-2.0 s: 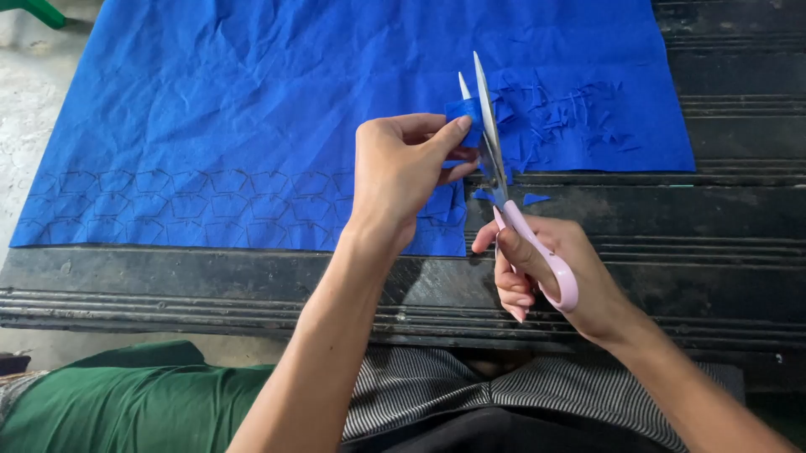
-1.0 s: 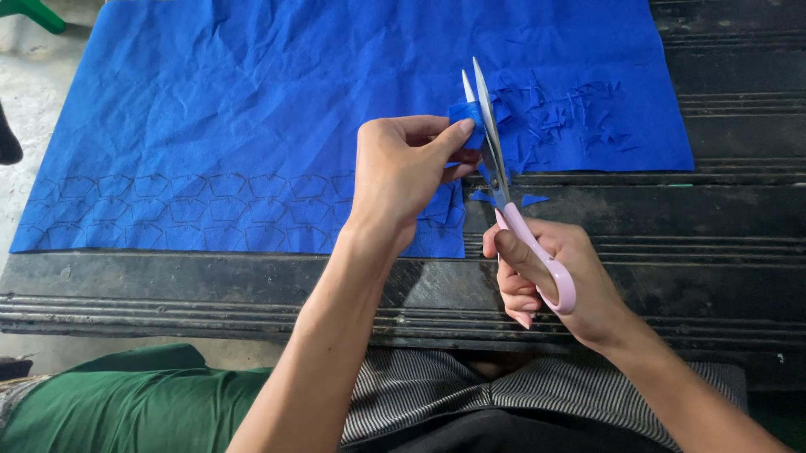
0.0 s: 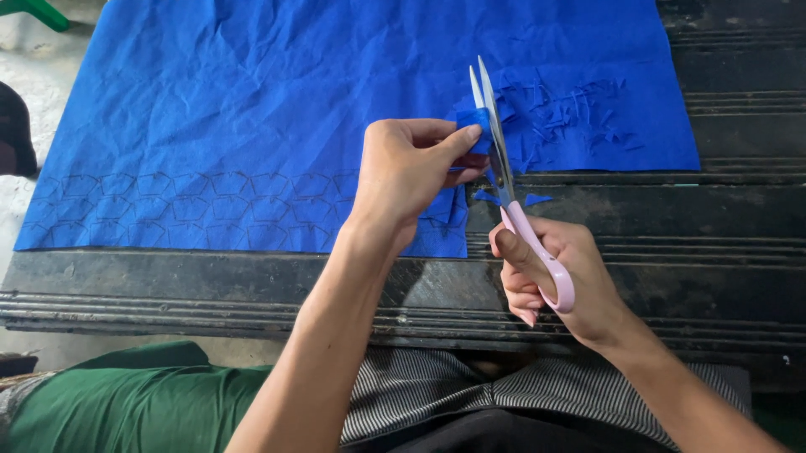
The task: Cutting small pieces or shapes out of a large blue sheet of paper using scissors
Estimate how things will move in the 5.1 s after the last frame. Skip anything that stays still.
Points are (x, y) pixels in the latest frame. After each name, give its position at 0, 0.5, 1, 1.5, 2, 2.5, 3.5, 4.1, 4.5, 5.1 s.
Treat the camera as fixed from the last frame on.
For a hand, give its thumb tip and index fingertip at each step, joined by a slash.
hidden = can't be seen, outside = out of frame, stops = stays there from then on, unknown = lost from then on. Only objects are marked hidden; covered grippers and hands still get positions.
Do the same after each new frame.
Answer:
pink-handled scissors: (505, 193) (508, 192) (510, 192) (509, 193) (510, 193) (519, 182) (501, 193) stops
small blue paper piece: (474, 127) (474, 131) (479, 137) (475, 133) (479, 139) (476, 142) (456, 102) (470, 109) stops
left hand: (483, 127)/(476, 133) (482, 129)/(482, 140) (485, 136)/(483, 146) (479, 133)/(481, 143) (485, 140)/(484, 150) (482, 143)/(481, 151) (453, 115)/(449, 99) (470, 115)/(465, 109) (470, 116)/(465, 116) (471, 118)/(467, 118)
right hand: (497, 227)/(497, 266) (506, 225)/(498, 258) (507, 226)/(499, 257) (511, 223)/(497, 259) (513, 223)/(494, 256) (507, 212)/(497, 242) (499, 232)/(480, 259) (502, 214)/(475, 255) (497, 216)/(471, 256) (499, 220)/(481, 259)

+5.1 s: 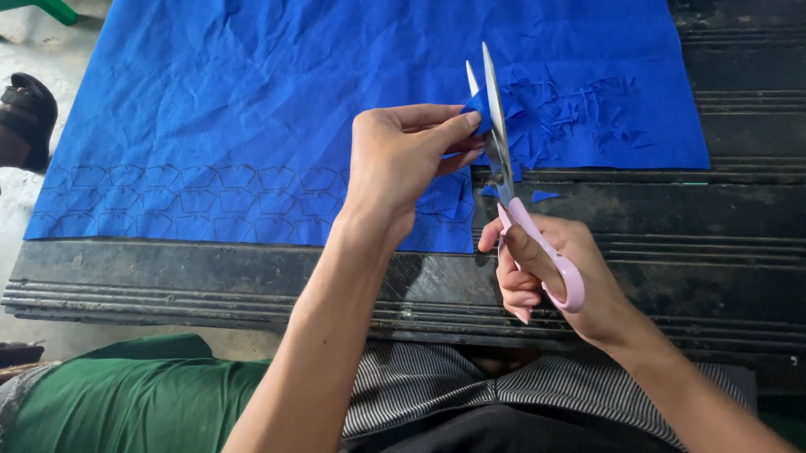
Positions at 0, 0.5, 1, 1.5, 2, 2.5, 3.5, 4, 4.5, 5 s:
pink-handled scissors: (506, 189) (503, 189) (504, 196) (508, 193) (508, 191) (511, 191) (516, 187) (515, 184) (516, 188) (530, 168)
left hand: (480, 115)/(476, 116) (477, 117)/(473, 117) (462, 112)/(467, 101) (487, 125)/(476, 109) (488, 125)/(479, 109) (489, 125)/(480, 111) (490, 114)/(482, 103) (489, 116)/(482, 104) (489, 118)/(482, 107) (474, 108)/(473, 97)
right hand: (506, 218)/(487, 257) (500, 226)/(489, 257) (505, 228)/(484, 263) (506, 220)/(487, 259) (508, 218)/(491, 257) (512, 218)/(492, 259) (529, 223)/(489, 253) (527, 218)/(492, 252) (516, 222)/(502, 257) (500, 221)/(499, 225)

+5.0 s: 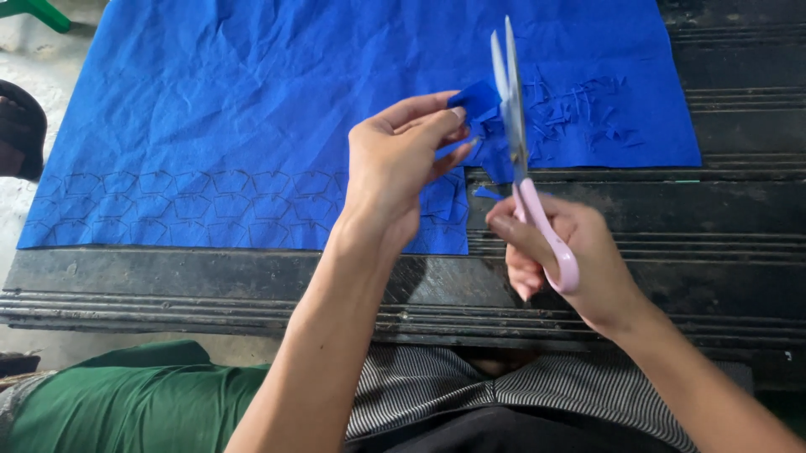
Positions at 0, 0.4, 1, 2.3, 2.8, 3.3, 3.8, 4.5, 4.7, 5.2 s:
pink-handled scissors: (521, 170) (582, 79) (568, 83) (584, 90) (590, 88) (593, 81) (567, 93) (504, 175) stops
small blue paper piece: (474, 101) (493, 117) (496, 126) (499, 131) (488, 116) (485, 140) (485, 139) (444, 95) (452, 89) (462, 97)
left hand: (465, 112)/(464, 100) (485, 122)/(479, 122) (485, 135)/(480, 134) (486, 138)/(487, 143) (478, 132)/(484, 139) (471, 132)/(475, 135) (488, 148)/(485, 147) (454, 101)/(439, 103) (464, 97)/(442, 97) (472, 104)/(455, 108)
right hand: (492, 223)/(492, 227) (513, 129)/(530, 127) (502, 141)/(522, 133) (505, 150)/(541, 138) (510, 149)/(545, 136) (519, 143)/(552, 130) (506, 147)/(528, 133) (489, 230)/(476, 211) (503, 217)/(474, 210) (510, 210)/(470, 213)

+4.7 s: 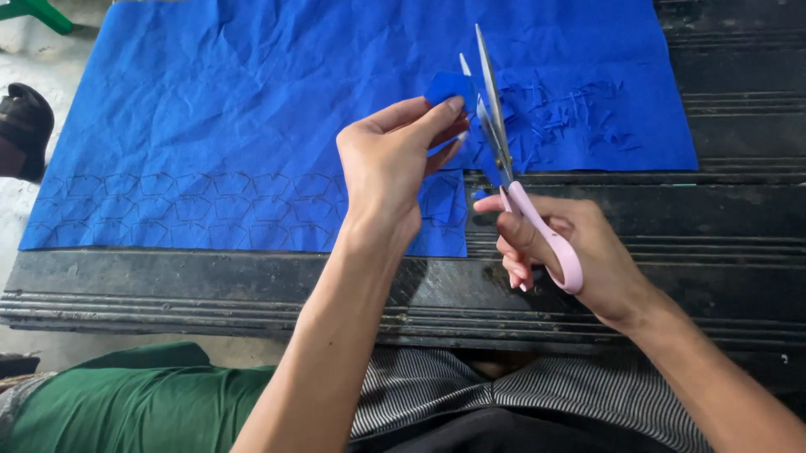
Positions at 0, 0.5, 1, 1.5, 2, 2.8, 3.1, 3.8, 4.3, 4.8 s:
pink-handled scissors: (506, 172) (503, 171) (505, 170) (507, 170) (507, 172) (503, 178) (532, 161) (544, 162) (541, 160) (558, 149)
small blue paper piece: (451, 92) (461, 99) (465, 98) (469, 99) (469, 97) (466, 101) (436, 119) (481, 105) stops
larger blue paper piece with traced outlines: (438, 200) (438, 200) (438, 200) (438, 200) (438, 200) (438, 200) (438, 200) (438, 200) (437, 185) (482, 190)
left hand: (463, 100)/(442, 100) (471, 107)/(454, 110) (475, 107)/(462, 114) (480, 108)/(462, 111) (480, 106)/(467, 116) (478, 111)/(464, 115) (437, 126)/(442, 127) (453, 165)/(449, 148) (458, 199)/(444, 175) (492, 213)/(498, 180)
right hand: (502, 218)/(473, 212) (508, 211)/(469, 214) (504, 208)/(487, 245) (515, 206)/(471, 216) (506, 212)/(475, 223) (498, 220)/(480, 233) (519, 198)/(499, 208) (525, 197)/(507, 203) (523, 198)/(504, 200) (507, 204)/(517, 191)

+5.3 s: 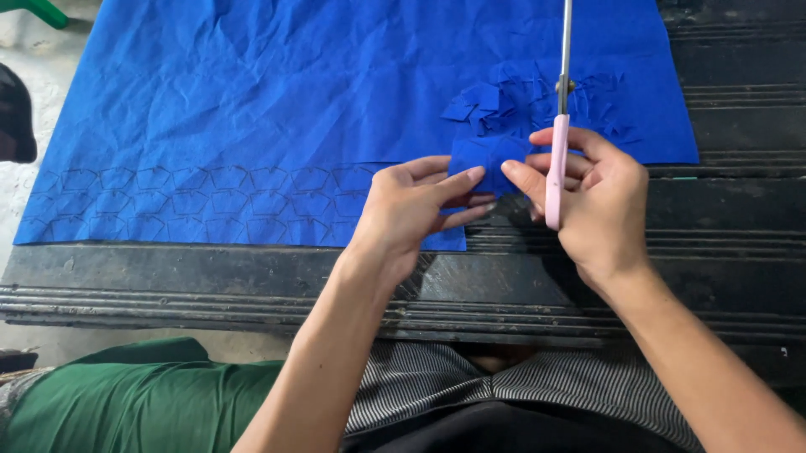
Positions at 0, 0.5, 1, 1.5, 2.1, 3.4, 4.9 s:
pink-handled scissors: (563, 103) (530, 139) (523, 174) (518, 172) (517, 175) (512, 177) (509, 185)
larger blue paper piece with traced outlines: (489, 164) (474, 118) (461, 52) (497, 81) (497, 88) (488, 89) (483, 111)
left hand: (480, 171)/(468, 162) (463, 127)/(439, 120) (452, 75)/(430, 78) (488, 104)/(471, 101) (487, 108)/(470, 103) (485, 108)/(469, 105) (480, 103)/(467, 140)
right hand: (505, 167)/(529, 145) (498, 196)/(503, 179) (516, 215)/(486, 214) (517, 213)/(482, 210) (517, 216)/(486, 222) (504, 222)/(488, 229) (504, 234)/(487, 238)

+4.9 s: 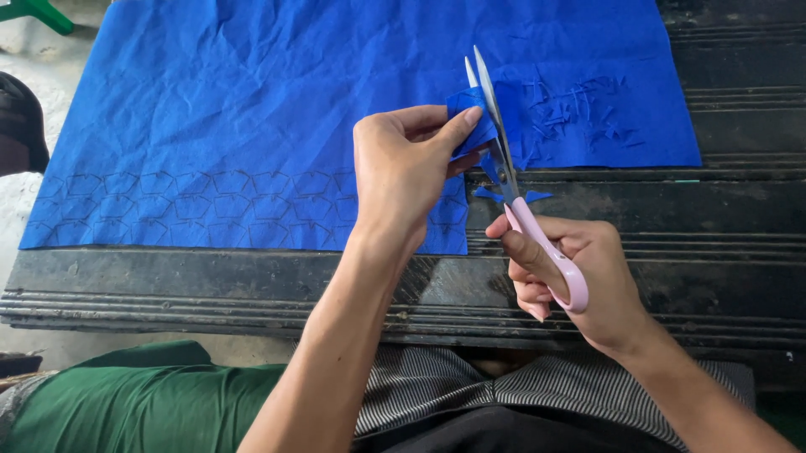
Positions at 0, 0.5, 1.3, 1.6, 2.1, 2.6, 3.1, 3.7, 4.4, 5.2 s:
pink-handled scissors: (510, 189) (497, 200) (500, 190) (504, 174) (499, 185) (499, 188) (500, 187) stops
larger blue paper piece with traced outlines: (481, 117) (461, 136) (444, 133) (446, 132) (448, 119) (449, 120) (458, 114) stops
left hand: (481, 107)/(468, 143) (469, 127)/(425, 160) (447, 135)/(441, 136) (452, 127)/(443, 125) (463, 116)/(449, 112) (464, 119)/(460, 122) (471, 115)/(471, 117) (478, 116)/(477, 118) (478, 115)/(477, 130) (479, 112)/(476, 129)
right hand: (505, 237)/(488, 241) (496, 241)/(482, 252) (487, 231)/(481, 245) (485, 220)/(480, 224) (492, 226)/(468, 231) (493, 228)/(469, 234) (505, 225)/(469, 233) (509, 219)/(475, 227) (501, 225)/(473, 234) (499, 223)/(475, 233)

